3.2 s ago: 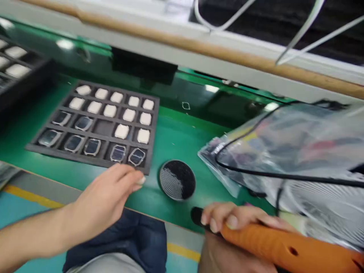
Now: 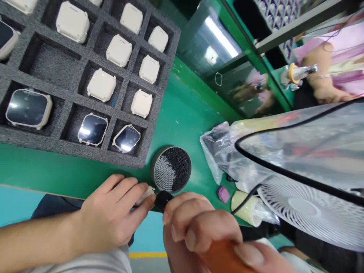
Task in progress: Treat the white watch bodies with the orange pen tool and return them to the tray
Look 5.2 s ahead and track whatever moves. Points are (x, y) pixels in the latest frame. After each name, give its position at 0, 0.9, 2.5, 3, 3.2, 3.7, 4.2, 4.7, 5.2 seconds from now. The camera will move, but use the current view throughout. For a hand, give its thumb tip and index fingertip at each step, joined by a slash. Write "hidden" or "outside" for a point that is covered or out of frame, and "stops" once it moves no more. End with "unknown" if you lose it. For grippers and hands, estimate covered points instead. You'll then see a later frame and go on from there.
orange pen tool: hidden (280, 259) (234, 253) (220, 251) (215, 250) outside (291, 259) (289, 262) (258, 267)
left hand: (144, 205)/(153, 197) (135, 210)/(147, 200) (148, 208)/(154, 198) (147, 206)/(153, 198) (147, 204)/(153, 198) (149, 222)/(155, 201) (141, 207)/(151, 199) (143, 205)/(154, 198) (144, 206)/(156, 199)

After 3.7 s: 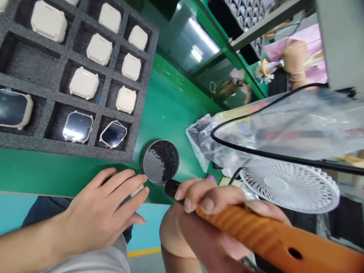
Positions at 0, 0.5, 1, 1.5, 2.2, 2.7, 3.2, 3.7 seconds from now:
orange pen tool: (262, 235) (247, 215) (244, 216) (221, 224) (199, 218) (220, 226) (238, 222) (227, 215)
left hand: (141, 211)/(146, 191) (133, 198)/(142, 191) (134, 196)/(145, 189) (135, 197)/(146, 190) (135, 197)/(146, 189) (136, 196)/(145, 188) (136, 197)/(145, 186) (130, 204)/(144, 193)
right hand: (306, 264)/(248, 207) (300, 258)/(237, 194) (277, 272)/(234, 197) (216, 252)/(213, 191) (224, 226)/(187, 233) (231, 232)/(202, 209) (266, 231)/(236, 202) (259, 222)/(236, 202)

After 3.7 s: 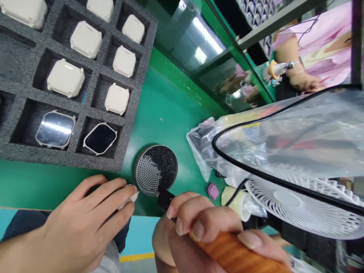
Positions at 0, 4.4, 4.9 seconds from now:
left hand: (116, 218)/(134, 205) (122, 209)/(135, 199) (124, 206)/(136, 199)

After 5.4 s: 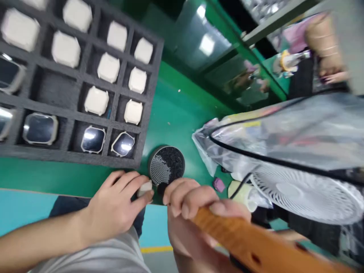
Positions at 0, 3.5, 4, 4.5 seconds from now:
white watch body: (144, 188) (50, 82) stops

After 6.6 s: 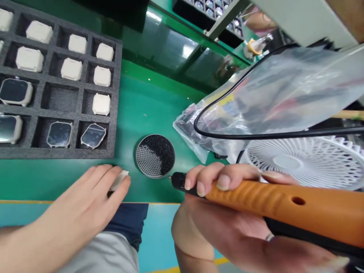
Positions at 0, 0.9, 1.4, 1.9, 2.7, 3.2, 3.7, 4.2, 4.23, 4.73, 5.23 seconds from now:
orange pen tool: (273, 203) (222, 201) (214, 207) (189, 209) (156, 199) (217, 210) (209, 191) (209, 192) (209, 192) (206, 192) (210, 209)
white watch body: hidden (124, 179) (132, 188) (133, 190) (135, 185) stops
right hand: (346, 246)/(270, 179) (242, 199)/(220, 181) (248, 218)/(227, 196) (189, 227)/(187, 217) (181, 191)/(158, 218) unknown

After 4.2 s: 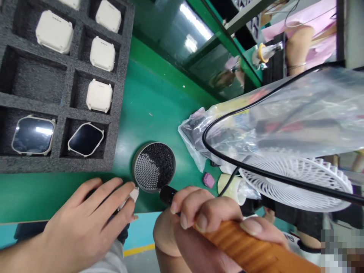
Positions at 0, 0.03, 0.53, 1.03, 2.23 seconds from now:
orange pen tool: (245, 246) (245, 247) (241, 248) (244, 271) (143, 200)
right hand: (263, 263)/(252, 230) (267, 269)/(252, 229) outside/(248, 229) outside (193, 240)/(171, 223)

